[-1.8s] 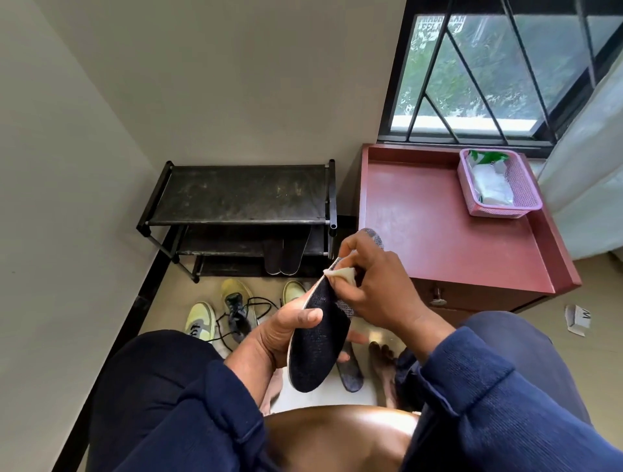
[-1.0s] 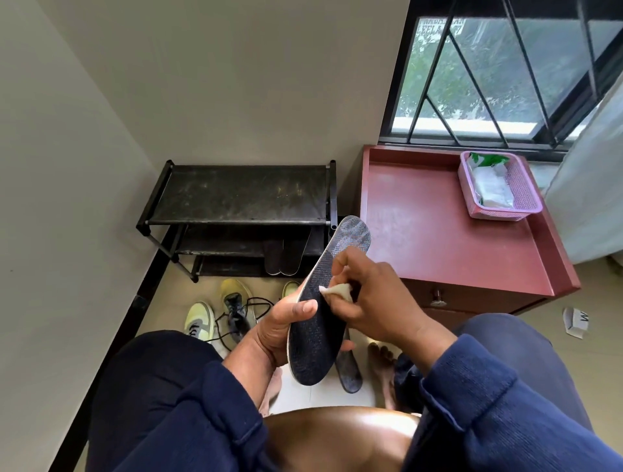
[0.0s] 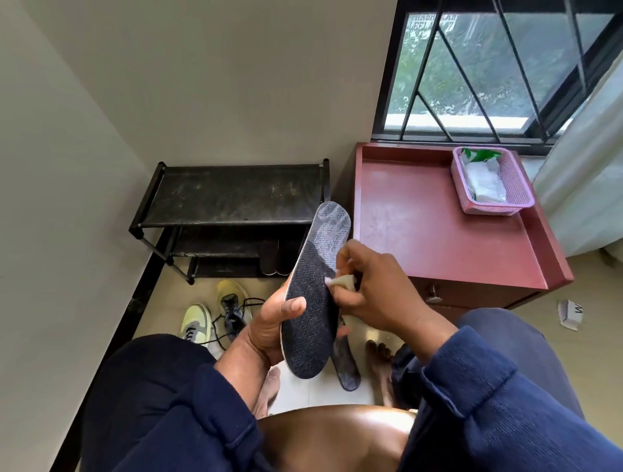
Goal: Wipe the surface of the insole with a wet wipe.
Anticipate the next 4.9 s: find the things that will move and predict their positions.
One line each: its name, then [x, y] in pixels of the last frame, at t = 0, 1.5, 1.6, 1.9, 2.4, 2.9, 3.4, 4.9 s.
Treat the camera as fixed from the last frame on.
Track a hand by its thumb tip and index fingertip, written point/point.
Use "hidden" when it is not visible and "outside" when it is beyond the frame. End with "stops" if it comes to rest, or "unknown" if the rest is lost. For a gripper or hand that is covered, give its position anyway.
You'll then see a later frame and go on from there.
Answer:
dark mesh insole: [315, 292] [321, 310] [320, 310] [320, 310] [318, 318] [320, 334] [321, 333] [314, 316]
folded wet wipe: [342, 282] [317, 286] [315, 289] [312, 291] [309, 299] [331, 275] [321, 302] [338, 308]
left hand: [327, 302]/[342, 276] [293, 261]/[340, 274] [292, 259]/[340, 272] [283, 257]/[333, 269] [275, 260]/[331, 267] [294, 262]/[351, 281] [294, 265]/[349, 280] [275, 255]/[334, 259]
right hand: [337, 290]/[342, 274] [312, 290]/[314, 284] [310, 293]/[315, 294] [311, 300]/[305, 287] [309, 301]/[300, 297] [336, 273]/[326, 274] [326, 302]/[317, 304] [341, 311]/[333, 313]

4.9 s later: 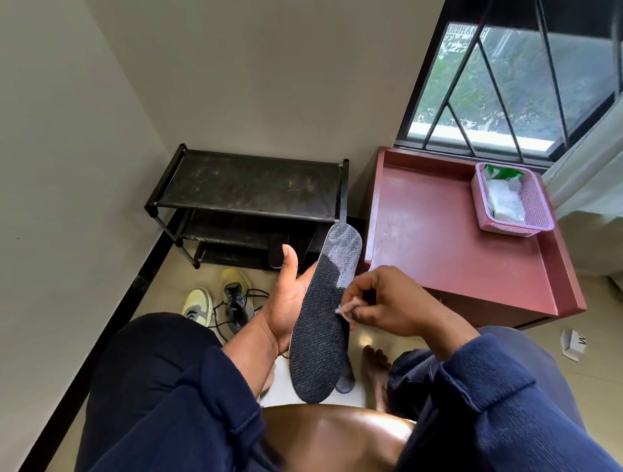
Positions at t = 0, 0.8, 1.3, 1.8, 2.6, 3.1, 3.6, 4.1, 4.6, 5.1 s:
dark mesh insole: [325, 313] [334, 307] [339, 304] [340, 308] [342, 305] [329, 311] [324, 346] [319, 358] [320, 361] [323, 353]
folded wet wipe: [349, 308] [354, 277] [352, 271] [341, 270] [372, 260] [336, 291] [348, 273] [342, 285] stops
left hand: [294, 248]/[350, 259] [319, 254]/[349, 255] [328, 261]/[358, 264] [338, 268]/[354, 270] [335, 267]/[358, 283] [310, 267]/[343, 273] [331, 278]/[358, 299] [310, 263]/[365, 288] [322, 266]/[366, 283] [312, 261]/[366, 282]
right hand: [352, 312]/[345, 313] [352, 279]/[351, 279] [345, 272]/[345, 271] [335, 272]/[336, 270] [368, 260]/[368, 260] [333, 296]/[332, 295] [344, 273]/[342, 272] [338, 287]/[334, 287] [344, 281]/[341, 281] [343, 284]/[339, 284]

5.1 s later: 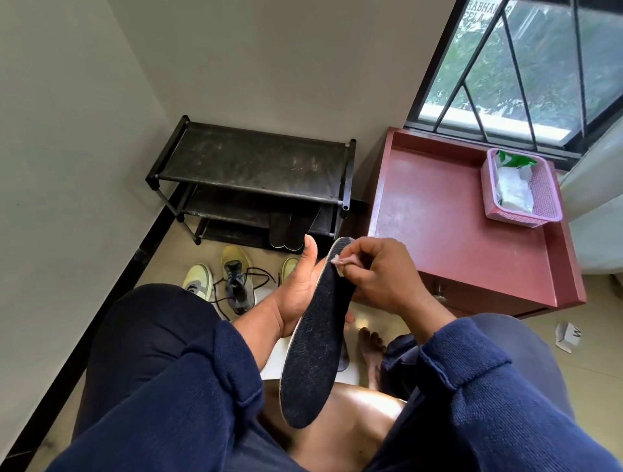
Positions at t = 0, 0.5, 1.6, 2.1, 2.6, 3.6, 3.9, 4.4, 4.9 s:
dark mesh insole: [319, 331] [318, 331] [326, 330] [324, 332] [322, 336] [322, 334] [320, 294] [282, 234] [342, 233]
folded wet wipe: [345, 262] [355, 257] [364, 247] [371, 249] [370, 249] [362, 248] [366, 249] hidden hidden
left hand: [313, 239]/[366, 264] [311, 238]/[365, 260] [323, 238]/[367, 256] [329, 243]/[365, 256] [332, 246]/[369, 267] [330, 246]/[366, 266] [301, 229]/[334, 254] [265, 226]/[242, 193] [301, 239]/[315, 254]
right hand: [343, 264]/[339, 263] [350, 259]/[348, 259] [362, 248]/[361, 248] [364, 248]/[365, 247] [365, 247]/[365, 247] [357, 249]/[357, 246] [364, 249]/[356, 237] [356, 241]/[362, 260] [402, 203]/[406, 213]

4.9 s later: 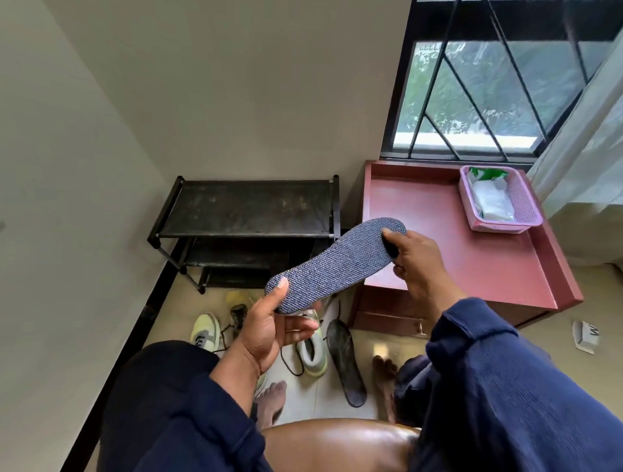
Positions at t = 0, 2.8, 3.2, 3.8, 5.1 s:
dark mesh insole: [336, 266] [256, 264] stops
grey mesh insole: [346, 363] [344, 360] [325, 309] [277, 352] [307, 333]
folded wet wipe: hidden [331, 306] [325, 288] [336, 280] [339, 297]
left hand: [293, 280]/[310, 291] [271, 421]/[273, 413] [325, 321]/[324, 319] [276, 267]/[335, 277] [300, 270]/[362, 280]
right hand: [384, 232]/[389, 241] [332, 307]/[326, 302] [330, 291]/[318, 282] [328, 285]/[329, 265] [337, 297]/[336, 297]

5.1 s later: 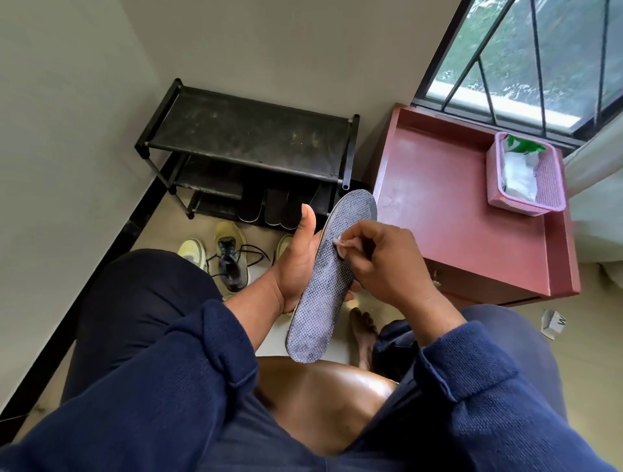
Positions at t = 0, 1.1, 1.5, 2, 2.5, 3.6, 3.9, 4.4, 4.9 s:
grey mesh insole: [329, 276] [325, 293] [326, 289] [333, 265] [320, 245] [324, 248] [329, 247] [332, 258] [333, 283]
folded wet wipe: [346, 245] [341, 257] [336, 258] [349, 244] [339, 247] [340, 241] [361, 233] [353, 235] [350, 240]
left hand: [310, 207]/[375, 232] [319, 216]/[373, 247] [317, 213]/[372, 240] [305, 207]/[368, 224] [293, 214]/[337, 221] [291, 206]/[339, 221] [295, 205]/[341, 218] [300, 208]/[351, 231] [310, 211]/[371, 241]
right hand: [343, 245]/[342, 245] [336, 259]/[335, 256] [333, 262]/[332, 257] [344, 247]/[346, 247] [334, 247]/[335, 247] [337, 244]/[335, 242] [357, 231]/[357, 233] [346, 234]/[346, 235] [343, 239]/[342, 238]

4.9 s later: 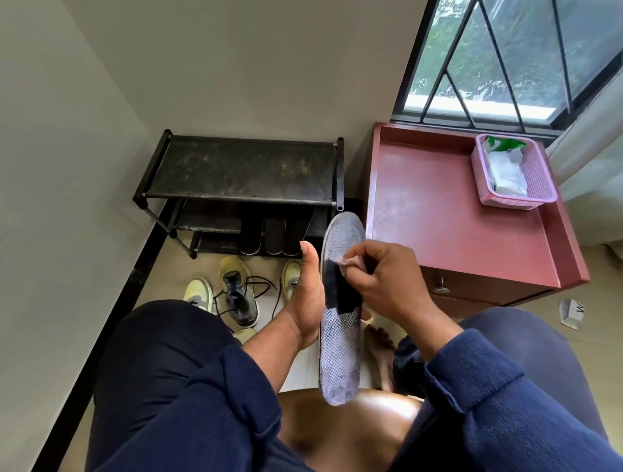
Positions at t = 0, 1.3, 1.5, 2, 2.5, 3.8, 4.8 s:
grey mesh insole: [341, 308] [332, 331] [333, 331] [335, 329] [336, 333] [346, 306] [347, 325]
folded wet wipe: [350, 264] [338, 288] [347, 272] [363, 257] [369, 254] [378, 244] [345, 261]
left hand: [307, 242]/[372, 261] [325, 246]/[382, 297] [315, 245]/[380, 287] [327, 247]/[383, 275] [338, 256]/[386, 286] [326, 245]/[371, 269] [320, 247]/[352, 259]
right hand: [344, 264]/[343, 263] [334, 297]/[334, 295] [343, 276]/[342, 272] [356, 261]/[358, 263] [363, 255]/[362, 255] [372, 246]/[376, 226] [339, 257]/[340, 253]

